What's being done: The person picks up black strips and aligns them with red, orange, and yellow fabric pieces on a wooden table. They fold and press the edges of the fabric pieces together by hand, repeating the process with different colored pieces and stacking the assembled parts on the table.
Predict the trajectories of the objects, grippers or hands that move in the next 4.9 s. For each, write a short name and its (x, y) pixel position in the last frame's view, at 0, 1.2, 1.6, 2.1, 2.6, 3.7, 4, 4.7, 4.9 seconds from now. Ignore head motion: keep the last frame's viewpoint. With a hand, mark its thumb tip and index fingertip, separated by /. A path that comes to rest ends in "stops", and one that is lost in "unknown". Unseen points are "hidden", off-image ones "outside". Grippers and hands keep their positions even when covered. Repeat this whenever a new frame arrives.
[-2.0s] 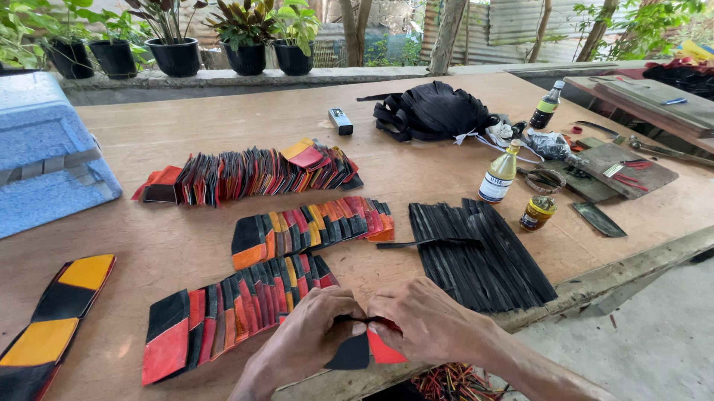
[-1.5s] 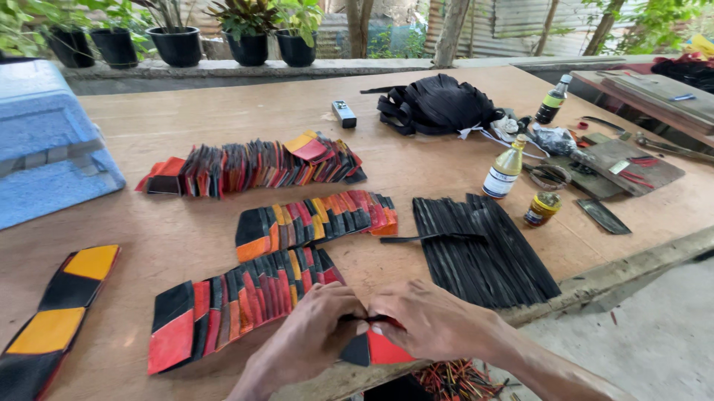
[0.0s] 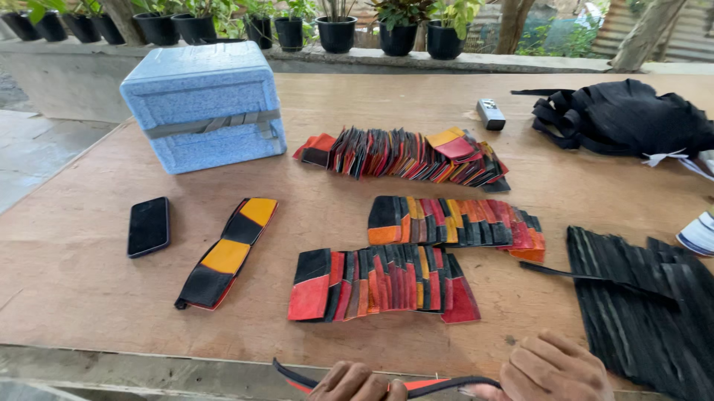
joined red-black panels with black strip: (411, 388) (233, 252) (242, 242) stops
black zipper strip: (600, 281) (600, 281) (600, 281) (600, 281) (600, 281) outside (625, 319) (559, 322) (560, 323)
red and black leather panel: (446, 285) (446, 285) (446, 285) (468, 295) (521, 318) (501, 312) (491, 270) (539, 369) (539, 371)
red and black leather panel: (462, 293) (462, 293) (462, 293) (489, 301) (536, 348) (499, 362) stops
left hand: (389, 391)/(391, 385) (225, 246)/(224, 240) (418, 307)/(432, 281) (451, 315)/(457, 283) (511, 358)/(509, 319) (515, 331)/(511, 325) (482, 268)/(486, 238) (532, 320)/(529, 311) (534, 323)/(535, 311)
right hand: (475, 380)/(505, 367) (571, 364)/(579, 346) (503, 348)/(498, 314) (486, 341)/(488, 307) (553, 312)/(552, 305) outside (621, 321)/(611, 306) (557, 322)/(548, 318) (558, 324)/(549, 320)

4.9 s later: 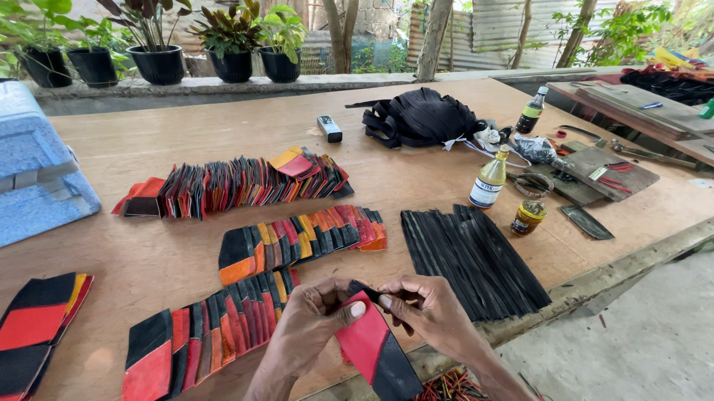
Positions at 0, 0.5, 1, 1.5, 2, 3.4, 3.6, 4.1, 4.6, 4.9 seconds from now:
black zipper strip: (382, 300) (384, 306) (384, 307) (386, 309) (387, 312) (394, 306) (392, 312) (385, 308) (381, 299) (381, 298)
red and black leather panel: (376, 348) (375, 349) (371, 350) (373, 349) (374, 345) (357, 337) (362, 333) (358, 319) (353, 305) (350, 298)
left hand: (364, 307)/(365, 296) (363, 307)/(365, 296) (361, 303)/(366, 300) (359, 295)/(365, 292) (362, 292)/(365, 290) (355, 300)/(359, 277) (358, 298)/(359, 274) (367, 300)/(353, 266) (370, 300)/(344, 251) (369, 298)/(336, 246)

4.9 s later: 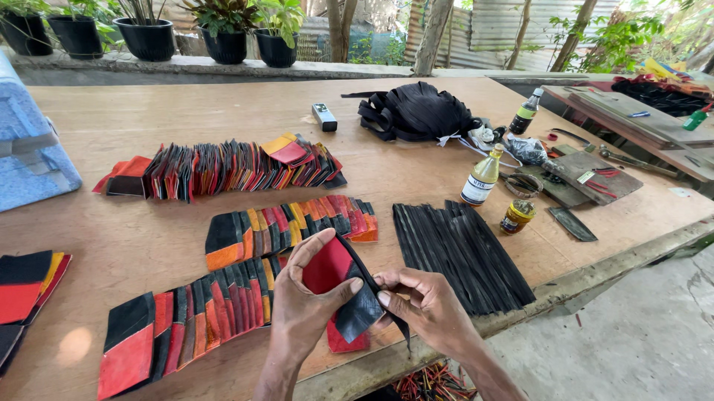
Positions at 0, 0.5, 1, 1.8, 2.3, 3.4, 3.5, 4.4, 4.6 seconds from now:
black zipper strip: (375, 287) (375, 286) (377, 292) (380, 272) (369, 259) (351, 302) (349, 300) (332, 312) (305, 289)
red and black leather panel: (344, 286) (338, 278) (348, 289) (341, 270) (344, 280) (349, 329) (345, 328) (334, 332) (296, 318)
left hand: (364, 287)/(332, 233) (370, 293)/(322, 225) (375, 305)/(346, 236) (370, 275)/(314, 225) (338, 281)/(296, 234) (334, 301)/(335, 287) (327, 296)/(326, 287) (322, 313)/(323, 290) (294, 305)/(290, 296)
right hand: (380, 297)/(373, 288) (384, 302)/(376, 291) (389, 309)/(380, 301) (386, 286)/(387, 283) (370, 285)/(373, 257) (349, 311)/(348, 297) (346, 308)/(349, 294) (347, 313)/(346, 296) (372, 328)/(353, 288)

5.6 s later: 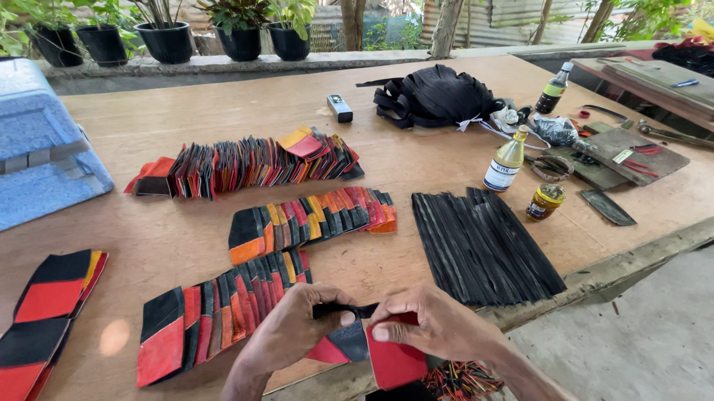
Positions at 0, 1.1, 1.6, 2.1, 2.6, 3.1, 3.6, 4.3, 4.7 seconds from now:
black zipper strip: (353, 310) (351, 318) (356, 306) (363, 322) (355, 327) (354, 322) (353, 325) (361, 296) (355, 287)
red and black leather panel: (339, 346) (340, 355) (345, 329) (343, 342) (338, 352) (330, 358) (328, 361) (326, 293) (318, 291)
red and black leather panel: (397, 359) (390, 346) (386, 340) (400, 368) (404, 365) (405, 361) (399, 361) (391, 344) (349, 343)
left hand: (354, 322)/(359, 311) (357, 335)/(363, 320) (358, 322)/(361, 306) (356, 330)/(357, 323) (358, 340)/(356, 326) (356, 338)/(349, 328) (353, 340)/(356, 326) (340, 299)/(317, 279) (349, 329)/(350, 303)
right hand: (372, 334)/(374, 327) (368, 330)/(373, 323) (363, 327)/(368, 312) (373, 310)/(372, 293) (367, 336)/(363, 321) (365, 326)/(365, 317) (366, 328)/(362, 323) (368, 307)/(381, 304) (359, 313)/(350, 297)

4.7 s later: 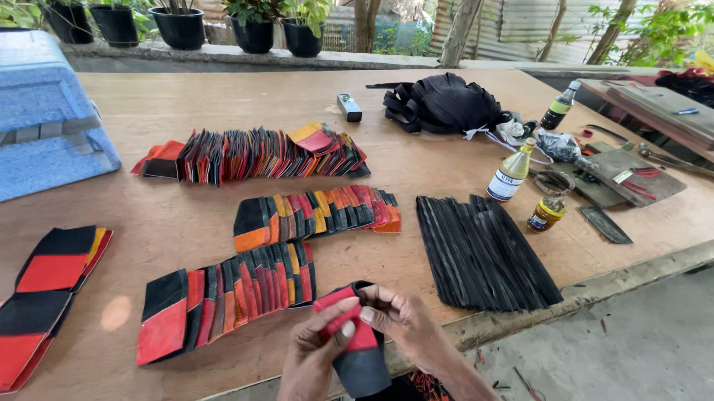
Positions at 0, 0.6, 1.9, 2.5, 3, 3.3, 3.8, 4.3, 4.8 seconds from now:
black zipper strip: (361, 286) (361, 269) (339, 244) (335, 242) (338, 238) (339, 238) (332, 235) (351, 246) (332, 230)
red and black leather panel: (328, 286) (316, 284) (304, 257) (299, 252) (301, 250) (301, 250) (293, 248) (290, 247) (286, 247)
red and black leather panel: (354, 341) (346, 329) (341, 299) (339, 292) (341, 290) (342, 291) (337, 285) (345, 297) (337, 274)
left hand: (354, 328)/(355, 301) (343, 303)/(350, 279) (356, 288)/(336, 250) (361, 294)/(329, 242) (362, 292)/(331, 241) (363, 290)/(333, 240) (359, 282)/(323, 236) (370, 300)/(345, 247) (364, 273)/(324, 227)
right hand: (365, 312)/(356, 295) (370, 297)/(360, 291) (370, 300)/(361, 287) (376, 303)/(366, 291) (377, 300)/(367, 288) (378, 302)/(368, 287) (381, 307)/(370, 295) (385, 315)/(381, 311) (382, 301)/(379, 293)

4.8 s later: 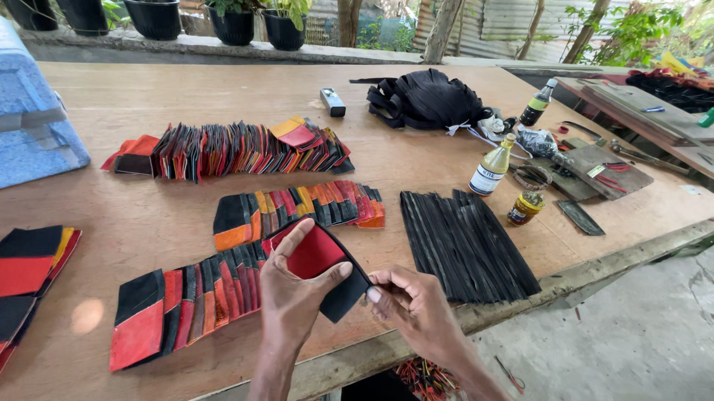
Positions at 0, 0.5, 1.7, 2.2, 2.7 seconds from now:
black zipper strip: (319, 224) (317, 235) (350, 290) (360, 310) (271, 326)
red and black leather panel: (271, 242) (270, 252) hidden (345, 342) (250, 335)
red and black leather panel: (325, 268) (325, 273) (379, 319) (378, 341) hidden
left hand: (351, 267)/(310, 221) (338, 265)/(307, 234) (315, 308)/(302, 291) (356, 323)/(355, 315) (344, 367)/(340, 357)
right hand: (370, 295)/(367, 287) (365, 273)/(364, 287) (366, 309)/(360, 290) (370, 321)/(375, 308) (383, 355)/(378, 339)

